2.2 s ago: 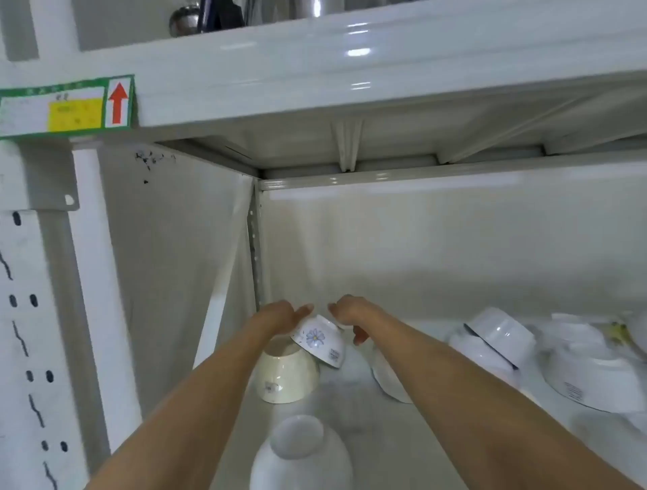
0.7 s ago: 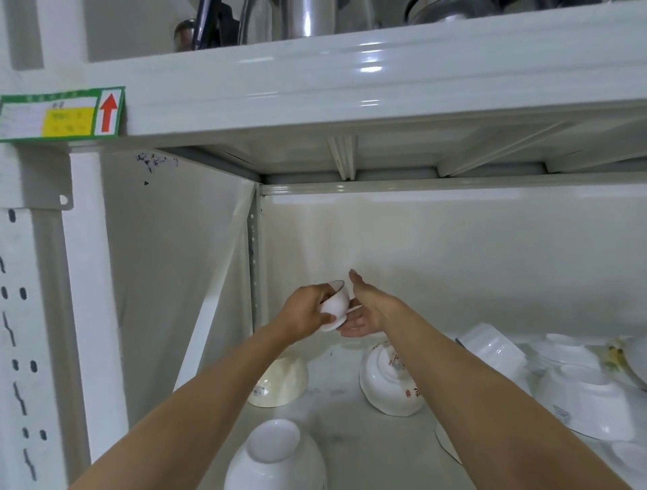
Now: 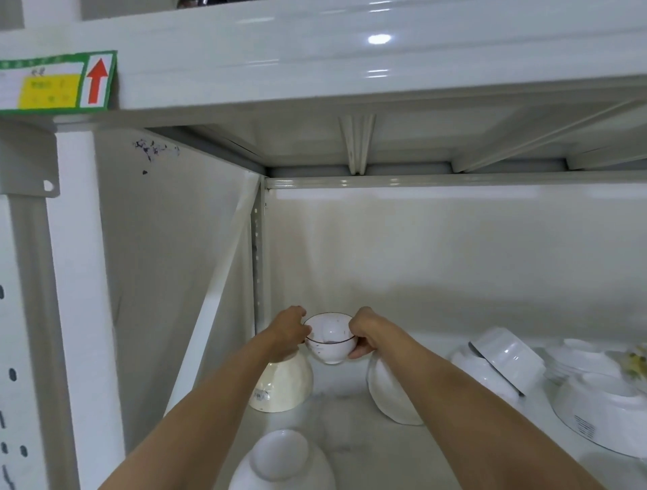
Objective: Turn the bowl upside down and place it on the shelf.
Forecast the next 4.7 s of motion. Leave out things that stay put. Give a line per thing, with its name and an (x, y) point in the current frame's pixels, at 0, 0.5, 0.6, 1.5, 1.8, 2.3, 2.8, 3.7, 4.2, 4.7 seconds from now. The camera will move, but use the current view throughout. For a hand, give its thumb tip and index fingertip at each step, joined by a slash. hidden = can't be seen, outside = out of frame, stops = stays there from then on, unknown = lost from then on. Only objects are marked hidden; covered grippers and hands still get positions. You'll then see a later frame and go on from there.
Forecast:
cream bowl: (283, 383) (283, 383) (283, 383) (277, 379) (278, 348) (290, 337) (280, 372) (285, 377) stops
red-rimmed white bowl: (390, 390) (390, 390) (390, 390) (390, 390) (390, 390) (390, 390) (390, 390) (390, 390) (426, 404) (411, 352)
left hand: (307, 327)/(304, 318) (311, 331)/(305, 320) (310, 329)/(300, 318) (272, 347)/(255, 372) (257, 301)/(251, 328) (262, 307)/(273, 318) (245, 366)/(257, 367) (358, 325)/(346, 331) (414, 360)/(380, 373) (392, 362)/(369, 321)
right hand: (357, 332)/(355, 334) (357, 338)/(353, 340) (354, 338)/(350, 340) (294, 348)/(303, 361) (294, 310)/(301, 328) (314, 301)/(304, 319) (316, 354)/(309, 358) (372, 303)/(378, 311) (403, 334)/(427, 376) (413, 306)/(415, 336)

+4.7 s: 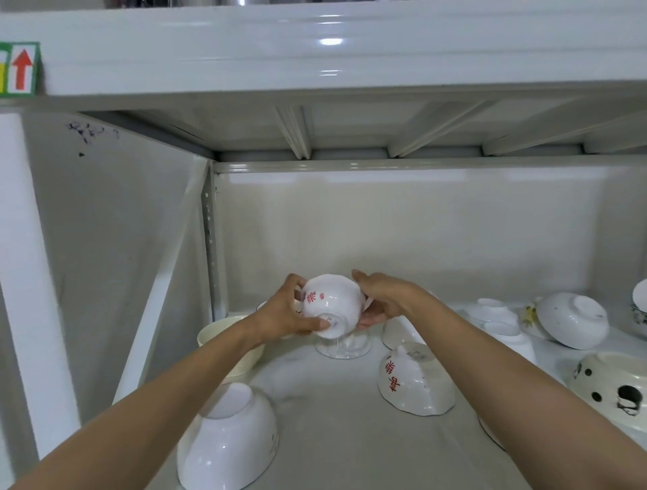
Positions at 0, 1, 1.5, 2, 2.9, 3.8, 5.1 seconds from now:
red-rimmed white bowl: (332, 305) (314, 354) (317, 345) stops
white SUNNY bowl: (344, 346) (344, 346) (344, 346) (364, 317) (360, 274) (353, 312) (341, 310)
left hand: (328, 322)/(311, 290) (284, 351)/(289, 353) (329, 303)/(320, 316) (335, 305)/(328, 311) (345, 300)/(329, 261) (330, 312)/(319, 309) (434, 292)/(414, 312)
right hand: (351, 276)/(353, 302) (342, 343)/(336, 348) (365, 314)/(373, 317) (358, 342)/(359, 330) (374, 259)/(366, 294) (364, 322)/(365, 319) (440, 305)/(450, 318)

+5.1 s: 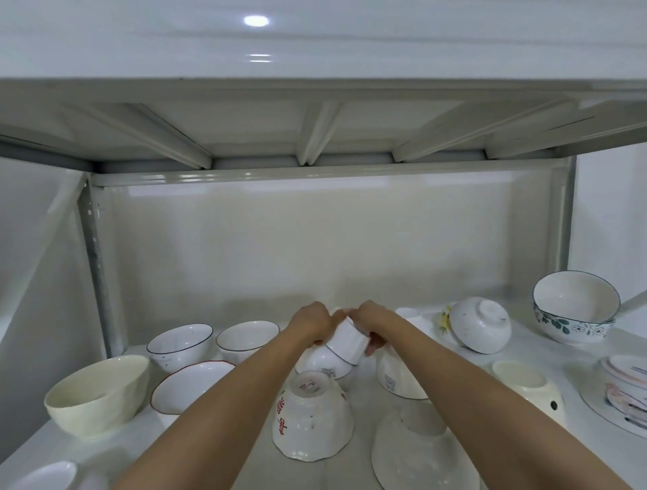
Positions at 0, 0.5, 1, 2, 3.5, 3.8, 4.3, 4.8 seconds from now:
small dark-rimmed white bowl: (347, 339) (345, 300) (360, 290) (345, 314) stops
white bowl with tiny flowers: (323, 362) (323, 362) (323, 362) (323, 362) (325, 356) (324, 330) (334, 315) (331, 342)
left hand: (344, 309)/(321, 333) (353, 285)/(324, 294) (358, 314)/(341, 284) (337, 323)/(331, 324) (317, 329)/(299, 351) (320, 310)/(297, 323) (329, 338)/(311, 292) (299, 342)/(300, 350)
right hand: (352, 321)/(361, 336) (366, 275)/(364, 296) (387, 260)/(373, 293) (361, 319)/(362, 312) (325, 324)/(343, 341) (325, 290)/(343, 317) (342, 302)/(345, 323) (354, 335)/(336, 332)

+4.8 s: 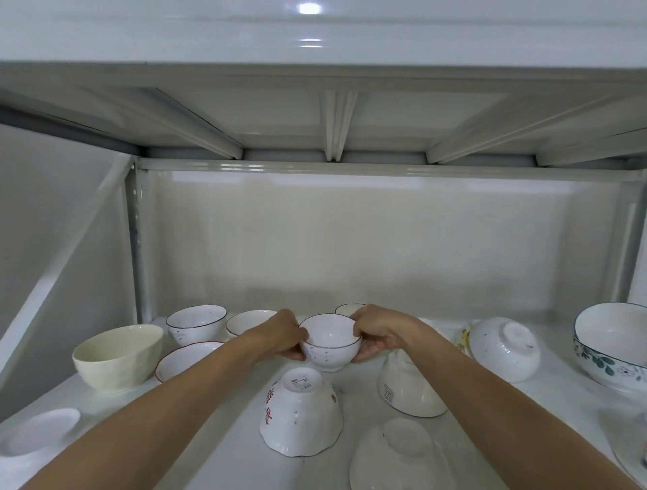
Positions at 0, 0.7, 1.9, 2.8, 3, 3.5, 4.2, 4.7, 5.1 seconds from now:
black-rimmed ribbed white bowl: (407, 385) (407, 385) (426, 354) (409, 363) (405, 368) (403, 371) stops
plain white bowl: (427, 330) (427, 330) (427, 330) (427, 330) (427, 330) (427, 330) (427, 336) (428, 318) (429, 279)
left hand: (302, 337)/(301, 345) (326, 310)/(317, 307) (429, 334)/(389, 330) (382, 353)/(390, 365) (378, 361)/(386, 369) (381, 355)/(381, 365) (410, 317)/(402, 313) (421, 306)/(401, 308) (428, 298)/(399, 267)
right hand: (360, 338)/(343, 333) (365, 320)/(364, 327) (422, 311)/(434, 341) (444, 355)/(426, 353) (443, 360)/(422, 357) (430, 351)/(436, 364) (436, 336)/(437, 342) (440, 306)/(442, 323) (463, 273)/(446, 289)

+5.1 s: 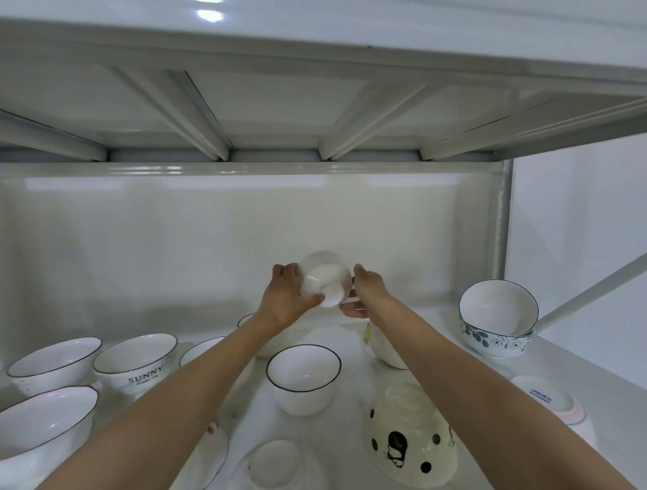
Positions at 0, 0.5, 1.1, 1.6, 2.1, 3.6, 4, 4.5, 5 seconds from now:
plain white bowl: (325, 279) (325, 307) (328, 331) (332, 328) stops
black-rimmed bowl with picture inside: (386, 346) (386, 346) (386, 346) (386, 346) (417, 339) (411, 352) (403, 362) (392, 366) (392, 366)
yellow-patterned bowl: (367, 336) (367, 336) (367, 336) (367, 336) (367, 336) (367, 336) (367, 336) (383, 323) (384, 322)
left hand: (325, 298)/(298, 269) (331, 314)/(308, 287) (304, 330)/(300, 325) (318, 310)/(315, 311) (392, 308)/(377, 326) (391, 342)/(395, 350) (396, 359)/(396, 357) (399, 314)/(386, 329) (396, 322)/(391, 333)
right hand: (358, 268)/(346, 285) (352, 307)/(347, 311) (343, 342)/(346, 334) (354, 306)/(355, 308) (409, 299)/(413, 316) (439, 336)/(429, 339) (441, 347)/(428, 349) (407, 309)/(418, 323) (409, 319)/(412, 326)

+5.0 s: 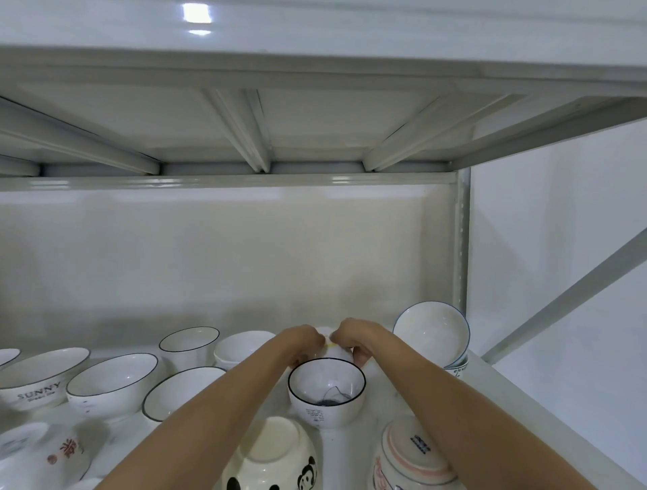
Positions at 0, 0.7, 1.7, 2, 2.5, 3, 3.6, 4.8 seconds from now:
yellow-patterned bowl: (329, 343) (315, 288) (332, 340) (334, 342) (330, 341) stops
blue-rimmed white bowl: (432, 333) (432, 333) (432, 333) (432, 333) (424, 335) (430, 334) (430, 340) (442, 357)
pink-patterned bowl: (413, 456) (413, 456) (413, 456) (413, 456) (413, 456) (413, 456) (413, 456) (427, 484)
left hand: (319, 345)/(316, 356) (312, 311)/(288, 275) (304, 342)/(303, 337) (305, 332)/(303, 329) (396, 314)/(379, 302) (391, 322)/(393, 315) (388, 328)/(395, 323) (425, 406)/(381, 449)
right hand: (338, 342)/(341, 350) (345, 274)/(336, 297) (354, 346)/(348, 352) (351, 336)/(349, 340) (442, 301)/(444, 295) (470, 325)/(465, 318) (472, 339)/(464, 337) (414, 400)/(453, 447)

